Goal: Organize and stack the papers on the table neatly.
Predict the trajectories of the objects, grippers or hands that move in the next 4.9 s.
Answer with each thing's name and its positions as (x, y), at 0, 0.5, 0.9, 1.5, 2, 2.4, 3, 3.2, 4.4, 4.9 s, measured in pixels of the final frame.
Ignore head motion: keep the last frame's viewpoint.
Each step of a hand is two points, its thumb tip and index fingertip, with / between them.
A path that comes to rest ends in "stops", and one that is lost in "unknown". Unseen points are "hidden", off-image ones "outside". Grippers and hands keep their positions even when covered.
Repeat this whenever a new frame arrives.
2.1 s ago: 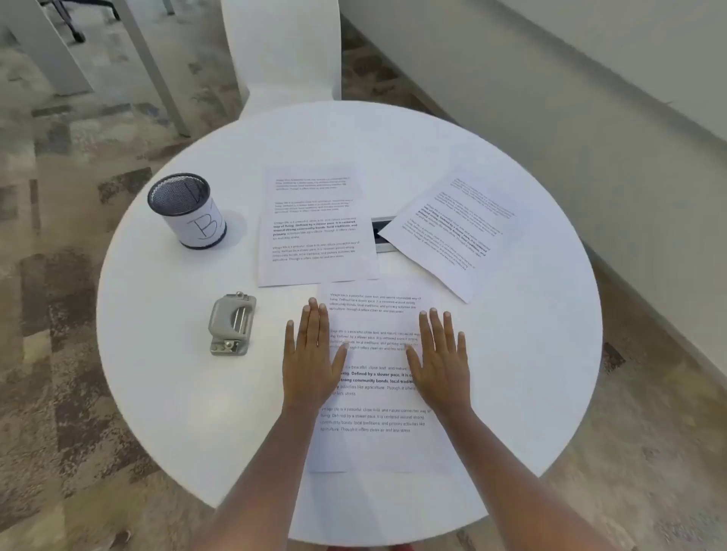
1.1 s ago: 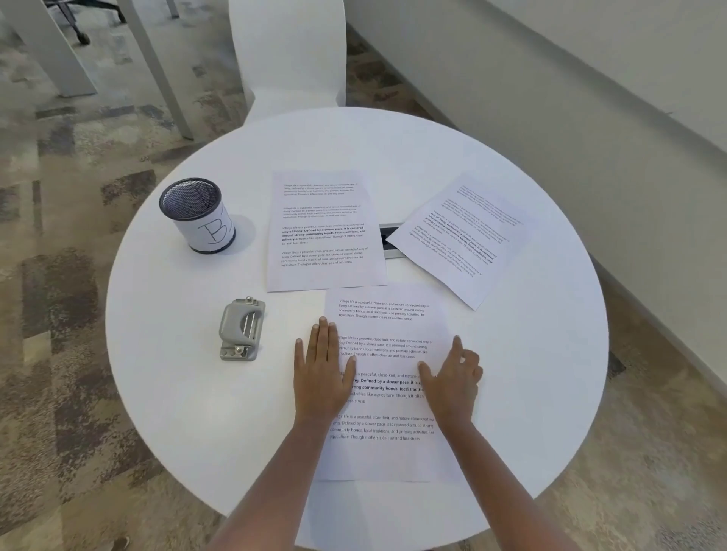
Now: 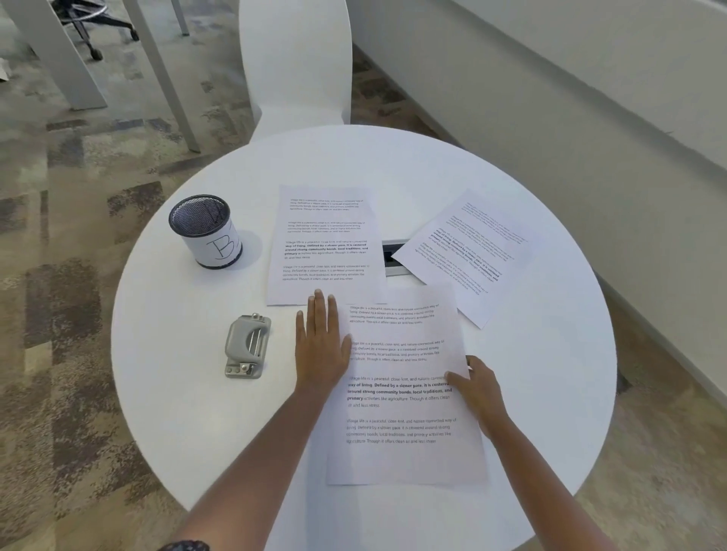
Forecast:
printed paper sheet: (402, 384) (405, 373) (400, 374) (400, 372) (407, 428) (408, 421) (380, 354) (380, 358) (394, 407) (405, 416)
printed paper sheet: (326, 243) (326, 243) (326, 241) (329, 244) (380, 317) (384, 305) (327, 275) (331, 275) (364, 296) (343, 260)
printed paper sheet: (471, 251) (471, 251) (471, 251) (471, 251) (471, 251) (471, 251) (471, 251) (480, 270) (457, 261) (413, 299)
left hand: (348, 337)/(329, 299) (360, 297)/(334, 266) (360, 301)/(342, 266) (333, 297)/(339, 271) (423, 389)/(408, 363) (325, 304)/(296, 292) (307, 298)/(304, 288) (310, 296)/(305, 288) (343, 307)/(343, 296) (353, 290)/(364, 292)
right hand: (447, 376)/(449, 368) (449, 360)/(446, 353) (448, 357)/(445, 358) (448, 355)/(445, 359) (443, 341)/(440, 352) (445, 348)/(438, 334) (454, 323)/(458, 300) (486, 320)/(483, 322) (494, 290)/(487, 276) (457, 332)/(469, 318)

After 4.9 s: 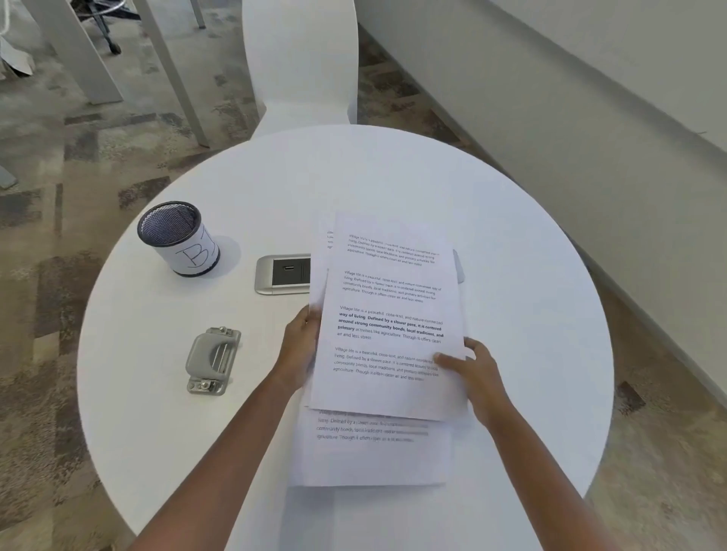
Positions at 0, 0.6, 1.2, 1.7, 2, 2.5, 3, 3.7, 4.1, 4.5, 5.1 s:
printed paper sheet: (370, 445) (384, 371) hidden hidden hidden hidden hidden hidden hidden hidden hidden
printed paper sheet: (319, 273) (308, 149) hidden hidden hidden hidden hidden hidden hidden hidden hidden
printed paper sheet: (390, 318) (412, 229) (388, 291) (386, 268) (387, 287) (381, 289) (376, 299) (381, 310) (380, 319) (403, 331) (399, 288)
left hand: (323, 307)/(336, 310) (332, 259)/(334, 238) (326, 294)/(321, 276) (296, 244)/(281, 217) (317, 278)/(317, 260) (300, 229)/(248, 144) (305, 263)/(305, 267) (300, 324)/(297, 310) (298, 337)/(293, 321) (320, 301)/(281, 234) (325, 285)/(334, 281)
right hand: (434, 356)/(450, 340) (453, 300)/(464, 288) (426, 326)/(442, 303) (457, 302)/(453, 299) (438, 322)/(438, 306) (476, 292)/(468, 295) (506, 265)/(507, 266) (454, 343)/(452, 331) (463, 349)/(458, 339) (516, 294)/(495, 291) (461, 314)/(469, 282)

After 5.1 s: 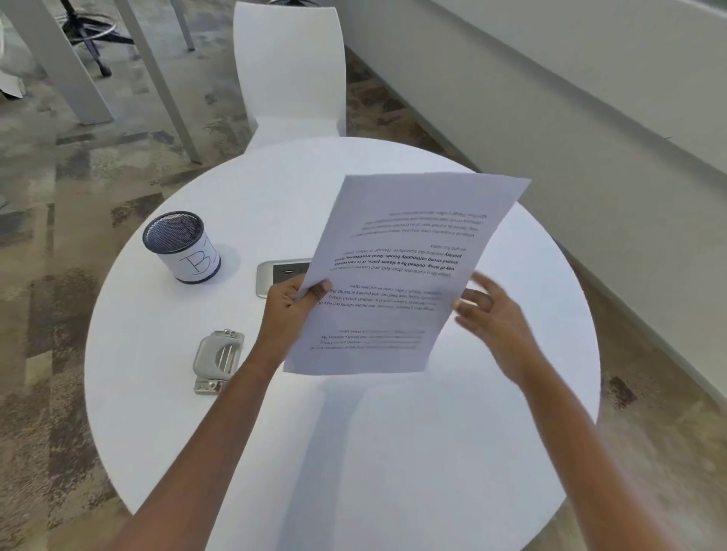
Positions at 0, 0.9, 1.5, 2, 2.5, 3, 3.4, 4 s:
printed paper sheet: (398, 273) (385, 281) (380, 283) (407, 298) (382, 298) (373, 296) (373, 290) (344, 305)
left hand: (327, 281)/(335, 276) (326, 300)/(329, 298) (324, 302)/(319, 281) (338, 289)/(342, 284) (298, 292)/(299, 287) (291, 314)/(288, 301) (293, 319)/(289, 308) (303, 329)/(302, 317)
right hand: (454, 304)/(459, 274) (442, 306)/(436, 300) (452, 308)/(446, 312) (472, 261)/(450, 259) (500, 289)/(500, 288) (485, 286)/(498, 254) (472, 294)/(472, 285) (458, 325)/(505, 311)

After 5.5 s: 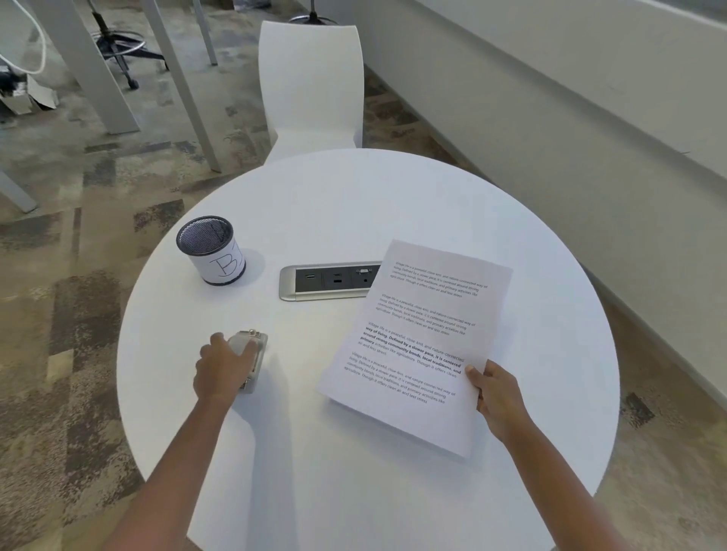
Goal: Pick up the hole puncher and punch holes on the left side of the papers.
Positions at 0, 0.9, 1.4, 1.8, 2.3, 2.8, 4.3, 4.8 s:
printed paper sheet: (420, 337) (406, 357) (417, 352) (424, 348) (432, 352) (432, 348) (472, 343) (502, 348)
gray metal hole puncher: (247, 356) (304, 336) (333, 341) (347, 342) (356, 346) (357, 344) (337, 338) (295, 341)
left hand: (249, 345)/(223, 345) (298, 321)/(295, 325) (328, 327)/(332, 330) (344, 328)/(349, 329) (350, 333)/(350, 339) (349, 334)/(348, 338) (328, 325)/(329, 331) (284, 328)/(291, 332)
right hand: (467, 370)/(457, 356) (463, 371)/(459, 357) (474, 364)/(471, 351) (482, 360)/(477, 346) (488, 365)/(485, 352) (489, 361)/(486, 349) (529, 360)/(525, 348) (547, 383)/(543, 369)

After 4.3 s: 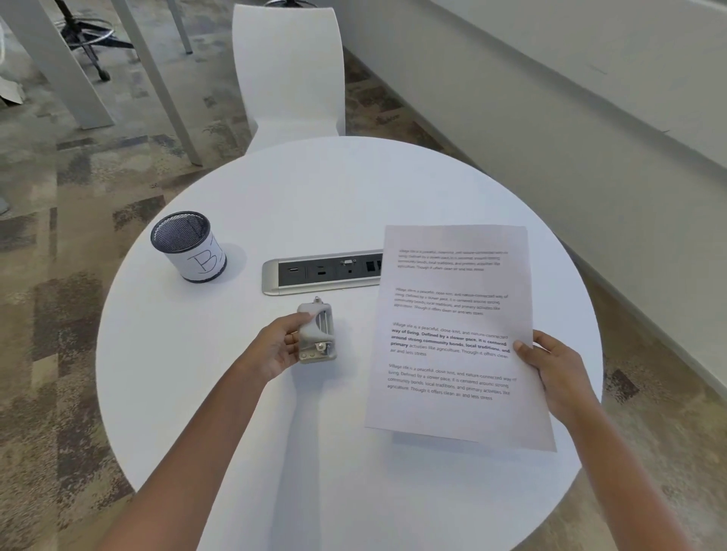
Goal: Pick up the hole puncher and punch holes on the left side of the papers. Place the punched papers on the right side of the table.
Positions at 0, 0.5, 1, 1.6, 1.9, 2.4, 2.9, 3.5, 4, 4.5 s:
printed paper sheet: (457, 329) (487, 333) (465, 331) (450, 333) (446, 330) (448, 330) (435, 330) (429, 332) (426, 330) (443, 287)
gray metal hole puncher: (316, 332) (276, 337) (247, 335) (237, 327) (278, 340) (277, 334) (242, 331) stops
left hand: (312, 318)/(313, 324) (268, 323)/(275, 327) (235, 333)/(270, 339) (228, 311)/(231, 334) (273, 323)/(275, 338) (274, 319)/(278, 337) (246, 311)/(245, 332) (245, 325)/(225, 328) (260, 312)/(239, 299) (371, 293)/(373, 289)
right hand: (513, 344)/(509, 333) (532, 365)/(527, 352) (510, 363)/(505, 349) (495, 359)/(492, 347) (494, 355)/(489, 342) (494, 357)/(490, 343) (482, 353)/(477, 340) (478, 352)/(475, 338) (478, 346)/(474, 335) (497, 319)/(496, 311)

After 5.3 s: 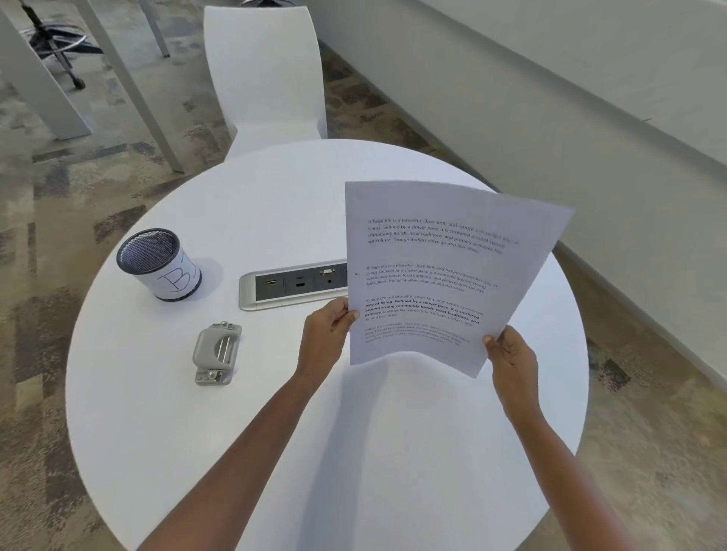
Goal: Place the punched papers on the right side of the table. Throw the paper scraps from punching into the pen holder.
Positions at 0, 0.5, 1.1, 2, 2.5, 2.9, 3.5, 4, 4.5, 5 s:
printed paper sheet: (434, 282) (469, 308) (497, 327) (499, 321) stops
tiny paper scraps: hidden hidden hidden hidden hidden hidden hidden (321, 406) (227, 305) (151, 236)
left hand: (352, 313)/(361, 307) (404, 320)/(408, 315) (448, 335)/(453, 333) (346, 343)/(355, 341) (238, 404)/(240, 378) (205, 420)/(192, 398) (191, 413)/(189, 401) (187, 408)/(184, 395) (172, 385)/(171, 369) (175, 388)/(172, 368)
right hand: (488, 338)/(482, 343) (537, 336)/(531, 321) (563, 343)/(557, 336) (493, 350)/(482, 335) (381, 388)/(370, 383) (339, 397)/(334, 397) (343, 389)/(338, 404) (343, 400)/(332, 400) (233, 303)/(231, 310) (156, 227)/(163, 233)

